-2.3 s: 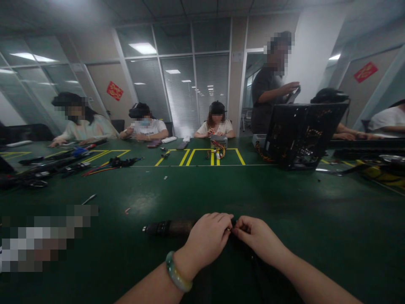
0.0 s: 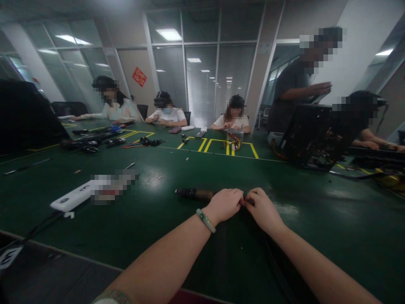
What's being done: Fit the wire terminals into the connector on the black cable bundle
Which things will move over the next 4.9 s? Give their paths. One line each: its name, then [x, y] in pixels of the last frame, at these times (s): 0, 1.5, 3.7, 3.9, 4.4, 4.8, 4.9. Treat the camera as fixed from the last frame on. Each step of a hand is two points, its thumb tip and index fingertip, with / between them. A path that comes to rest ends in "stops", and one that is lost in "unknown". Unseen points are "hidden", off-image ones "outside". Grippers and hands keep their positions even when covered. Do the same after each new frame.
black cylindrical unit with cable: hidden hidden hidden [249, 202] [211, 197] stops
left hand: [240, 204]/[242, 202] [247, 212]/[250, 201] [253, 216]/[256, 187] [256, 216]/[260, 190] [242, 202]/[238, 192] [234, 205]/[236, 198] [234, 204]/[237, 197]

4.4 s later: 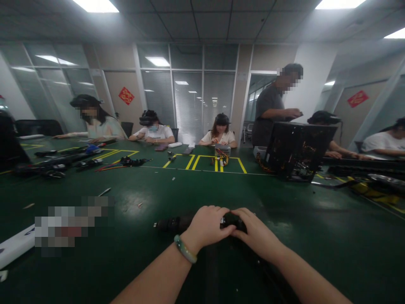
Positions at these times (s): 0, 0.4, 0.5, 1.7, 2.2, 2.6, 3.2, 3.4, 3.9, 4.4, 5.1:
left hand: [233, 226]/[229, 214] [225, 231]/[227, 222] [225, 230]/[228, 221] [234, 225]/[233, 222] [232, 225]/[232, 223] [231, 227]/[233, 223] [233, 227]/[234, 226] stops
right hand: [234, 228]/[231, 215] [241, 253]/[247, 254] [241, 254]/[245, 256] [240, 230]/[241, 232] [239, 225]/[238, 228] [241, 229]/[240, 231] stops

